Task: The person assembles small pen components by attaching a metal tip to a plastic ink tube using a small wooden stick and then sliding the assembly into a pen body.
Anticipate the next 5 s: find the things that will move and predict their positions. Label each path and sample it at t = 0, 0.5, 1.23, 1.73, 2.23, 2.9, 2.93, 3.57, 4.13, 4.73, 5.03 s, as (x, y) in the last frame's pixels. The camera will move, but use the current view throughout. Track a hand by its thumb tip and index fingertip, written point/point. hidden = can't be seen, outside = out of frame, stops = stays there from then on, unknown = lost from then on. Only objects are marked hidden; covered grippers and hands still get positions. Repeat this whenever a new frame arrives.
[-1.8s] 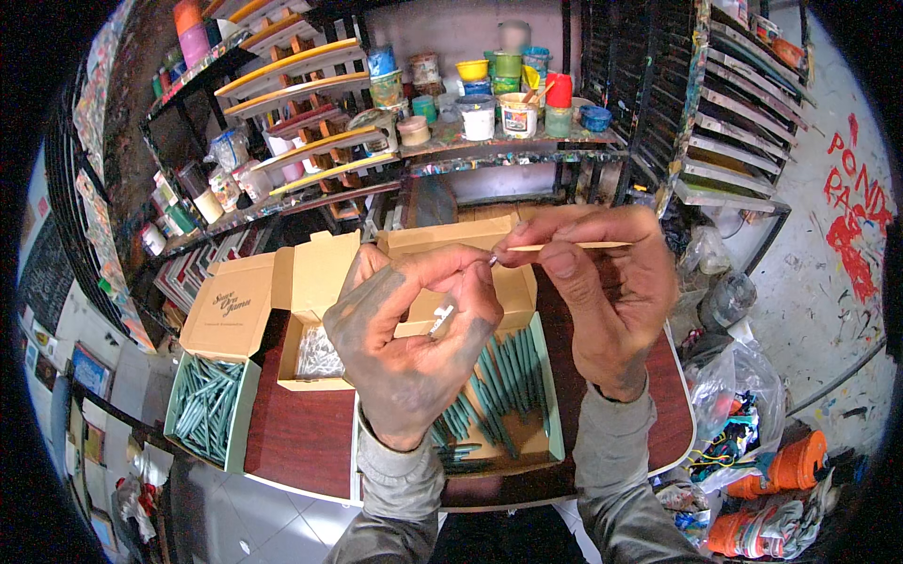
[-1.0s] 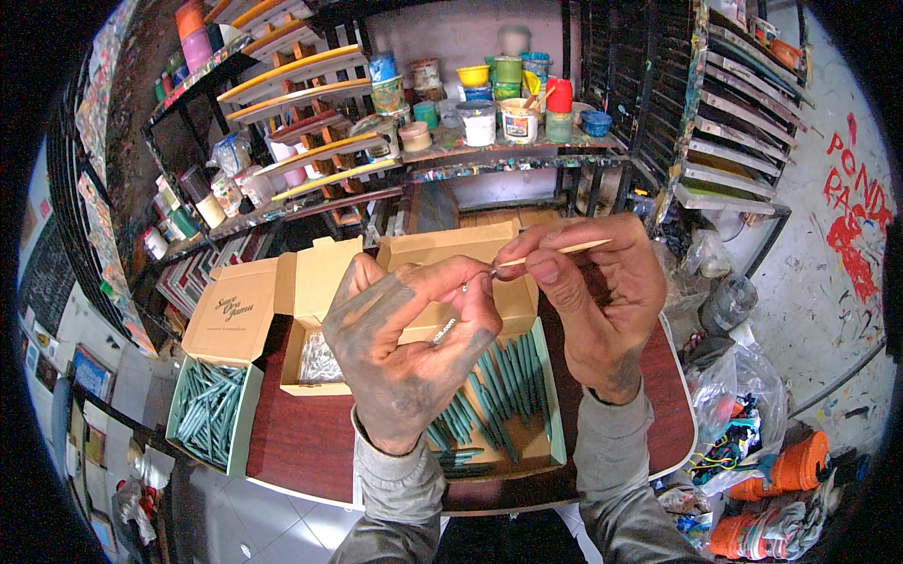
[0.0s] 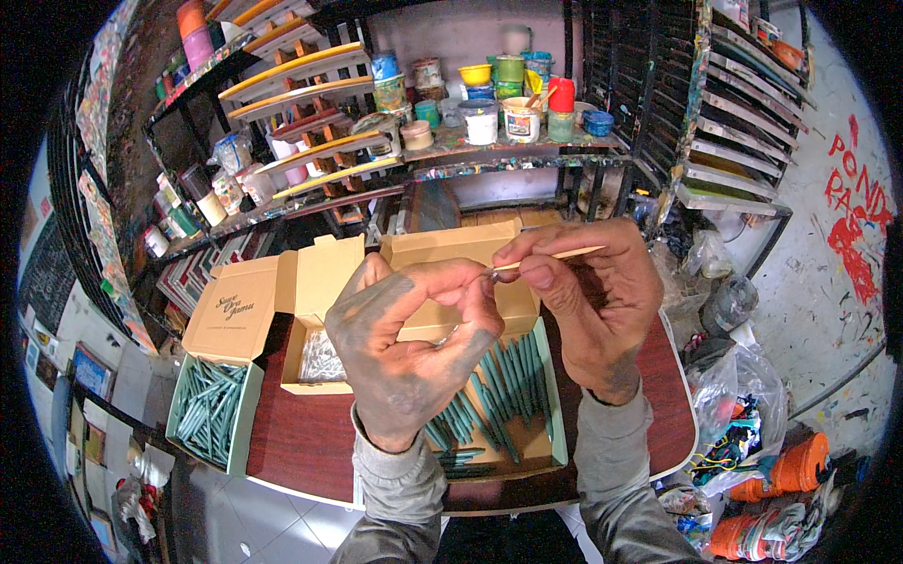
thin wooden stick: (550, 258) (549, 260) (558, 265) (563, 264) (585, 242) hidden hidden hidden (586, 285) (579, 293) (576, 297)
clear plastic sleeve with white print: (466, 307) (487, 282) (486, 267) (482, 264) (487, 265) (501, 274) (500, 275) (496, 280) (482, 312) (501, 301) (508, 324)
left hand: (471, 292)/(472, 278) (481, 288)/(477, 275) (474, 269)/(474, 257) (475, 275)/(469, 260) (473, 261)/(475, 252) (491, 282)/(488, 270) (489, 283)/(487, 270) (481, 282)/(482, 274) (474, 280)/(471, 276) (486, 290)/(489, 289) (483, 292)/(485, 291)
right hand: (529, 270)/(538, 246) (528, 271)/(536, 250) (535, 278)/(549, 251) (536, 278)/(554, 251) (560, 254)/(565, 228) (512, 284)/(521, 246) (512, 285)/(520, 247) (517, 273)/(520, 266) (521, 279)/(519, 280) (512, 284)/(517, 281) (508, 292)/(518, 282)

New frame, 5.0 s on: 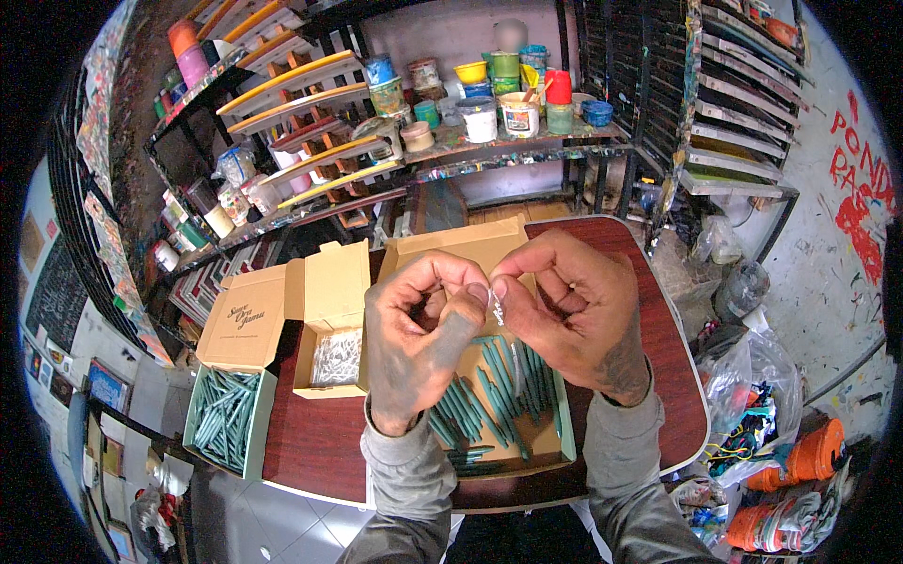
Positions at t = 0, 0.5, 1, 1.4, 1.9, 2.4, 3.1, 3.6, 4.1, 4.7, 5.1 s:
thin wooden stick: (569, 292) (561, 308) (552, 325) (544, 340) (591, 285) hidden hidden hidden hidden hidden hidden
clear plastic sleeve with white print: (502, 321) (497, 323) (497, 326) (489, 320) (504, 310) (511, 322) (491, 283) (499, 326) (476, 310) (480, 293) (490, 306)
left hand: (476, 291)/(479, 290) (475, 287)/(479, 291) (466, 284)/(478, 289) (459, 291)/(470, 295) (492, 280)/(478, 256) (504, 299)/(476, 272) (480, 296)/(427, 241) (471, 318)/(464, 305) (453, 299)/(450, 287) (467, 301)/(456, 292) (467, 305)/(463, 296)
right hand: (500, 290)/(510, 280) (499, 297)/(496, 278) (490, 289)/(498, 268) (484, 291)/(488, 280) (510, 278)/(510, 262) (516, 274)/(511, 272) (511, 285)/(497, 268) (505, 309)/(501, 299) (490, 296)/(491, 273) (486, 317)/(490, 274) (492, 318)/(501, 283)

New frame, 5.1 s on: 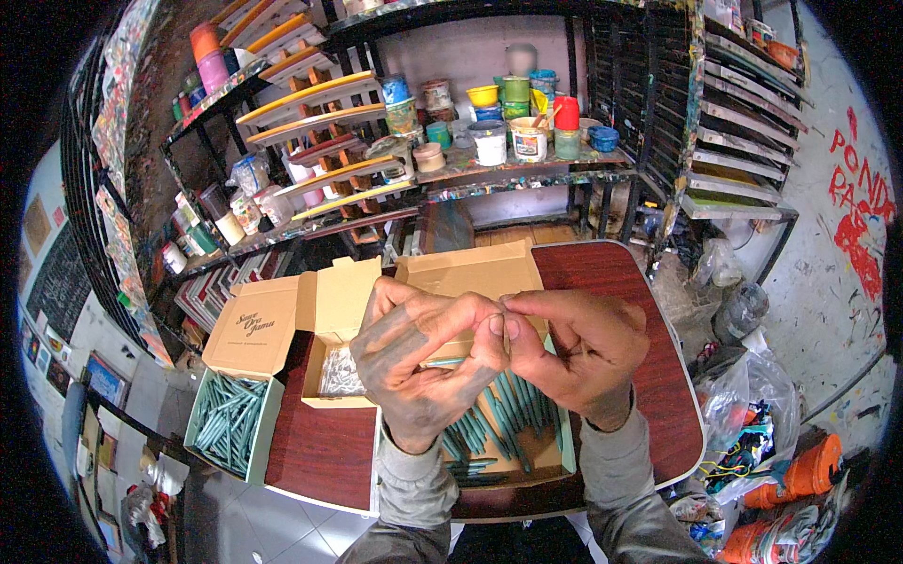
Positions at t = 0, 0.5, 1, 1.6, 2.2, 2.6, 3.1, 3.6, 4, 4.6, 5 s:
thin wooden stick: hidden (581, 340) hidden hidden hidden (601, 291) (614, 281) (628, 271) (622, 284) (612, 302) (619, 314)
clear plastic sleeve with white print: (505, 321) (501, 308) (487, 313) (493, 326) (525, 339) (528, 358) (523, 358) (551, 313) (537, 315) (498, 359) (517, 349)
left hand: (484, 320)/(481, 312) (488, 312)/(485, 306) (469, 308)/(469, 299) (478, 315)/(467, 303) (500, 325)/(506, 321) (508, 327)/(513, 325) (515, 318)/(515, 322) (523, 346)/(516, 352) (532, 321)/(501, 304) (507, 320)/(496, 313) (514, 325)/(505, 315)
right hand: (506, 332)/(516, 301) (512, 320)/(515, 285) (502, 316)/(513, 320) (508, 326)/(517, 323) (536, 302)/(531, 313) (536, 289)/(529, 300) (532, 302)/(528, 315) (579, 257)/(568, 259) (561, 288)/(552, 287) (542, 312)/(527, 315) (535, 327)/(540, 310)

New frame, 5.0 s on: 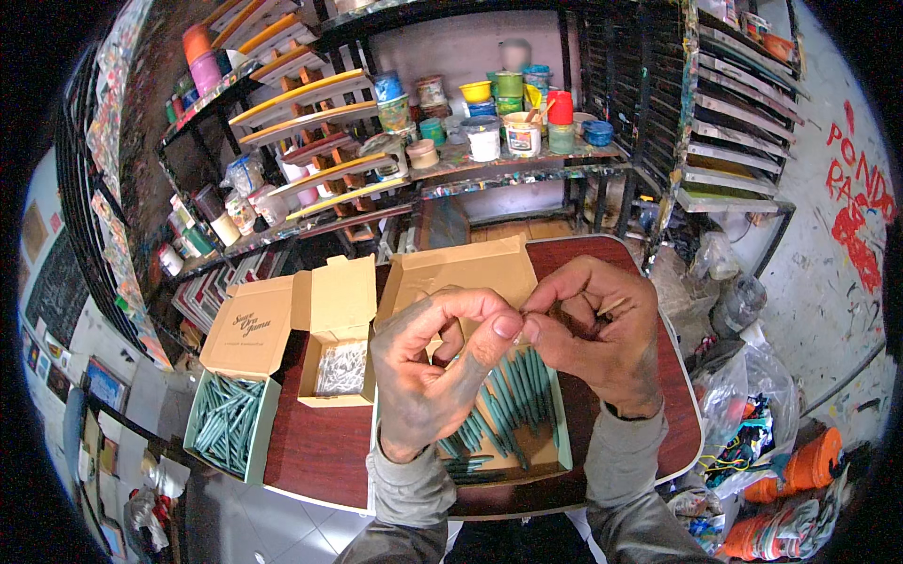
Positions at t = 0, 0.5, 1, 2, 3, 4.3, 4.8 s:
thin wooden stick: (611, 309) (606, 311) (601, 312) hidden hidden (586, 296) (586, 298)
clear plastic sleeve with white print: (508, 345) (487, 333) (517, 326) (503, 307) (512, 318) (484, 305) (497, 307)
left hand: (504, 321)/(496, 311) (486, 310)/(482, 299) (505, 328)/(503, 319) (495, 309)/(482, 305) (498, 316)/(488, 311) (473, 307)/(465, 302) (485, 310)/(473, 303)
right hand: (526, 323)/(531, 306) (521, 316)/(516, 307) (536, 309)/(518, 306) (521, 306)/(512, 304) (529, 319)/(524, 302) (523, 315)/(513, 299) (514, 310)/(511, 304)

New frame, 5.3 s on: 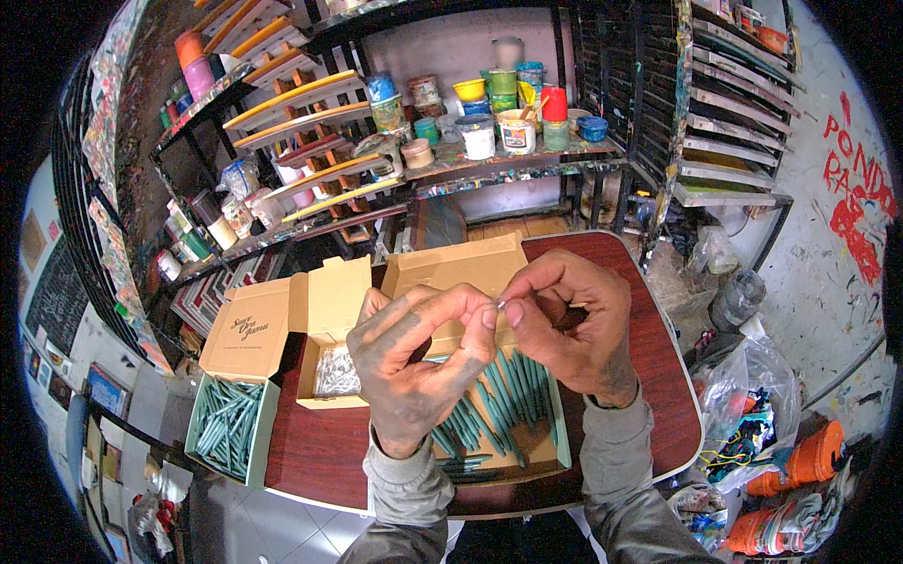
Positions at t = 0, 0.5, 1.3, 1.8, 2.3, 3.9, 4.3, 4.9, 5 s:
clear plastic sleeve with white print: (499, 306) (496, 307) (505, 310) (503, 313) (503, 313) (505, 287) (503, 291) stops
left hand: (487, 315)/(479, 307) (483, 312)/(474, 307) (492, 314)/(484, 308) (495, 315)/(487, 308) (490, 316)/(482, 308) (492, 305)/(485, 289) stops
right hand: (505, 313)/(511, 302) (506, 326)/(509, 305) (510, 320)/(517, 301) (508, 325)/(518, 304) (511, 322)/(514, 305) (523, 290)/(516, 285) (510, 295)/(508, 287) (504, 307)/(514, 294) (504, 307)/(514, 294)

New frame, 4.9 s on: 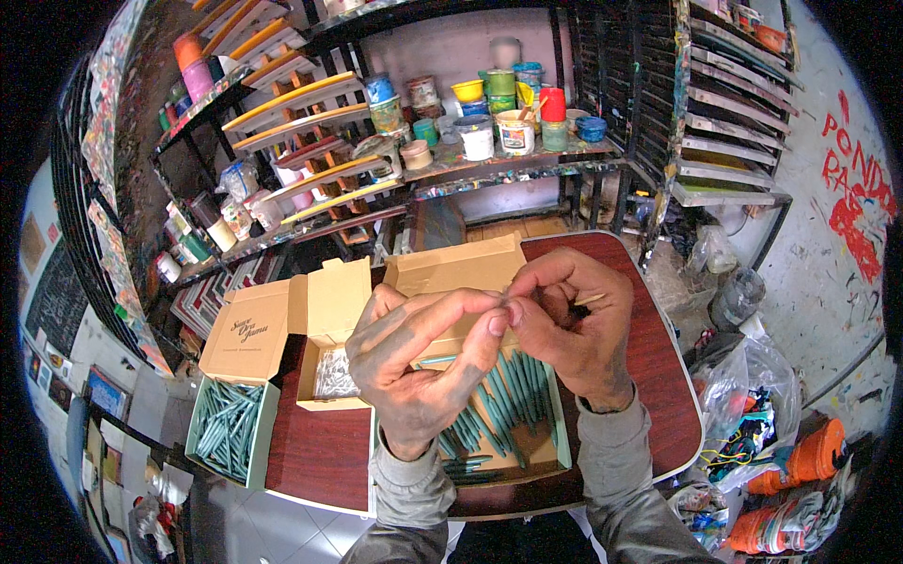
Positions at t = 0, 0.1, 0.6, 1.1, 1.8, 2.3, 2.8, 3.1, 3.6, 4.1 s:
clear plastic sleeve with white print: (505, 299) (503, 299) (498, 302) (496, 298) (492, 290) (482, 286) (466, 284) (461, 280) (494, 308) (523, 303)
left hand: (497, 315)/(484, 298) (495, 314)/(482, 298) (487, 310)/(480, 299) (482, 308)/(474, 296) (473, 295)/(466, 285) (460, 289)/(451, 277) (429, 280)/(438, 276) (428, 282)/(438, 271) (440, 315)/(437, 276) (513, 334)/(487, 259)
right hand: (502, 309)/(512, 296) (502, 309)/(512, 296) (500, 314)/(510, 297) (495, 318)/(506, 298) (500, 296)/(507, 288) (506, 289)/(511, 285) (508, 288)/(511, 282) (515, 286)/(519, 285) (536, 281)/(535, 281) (524, 285)/(513, 290)

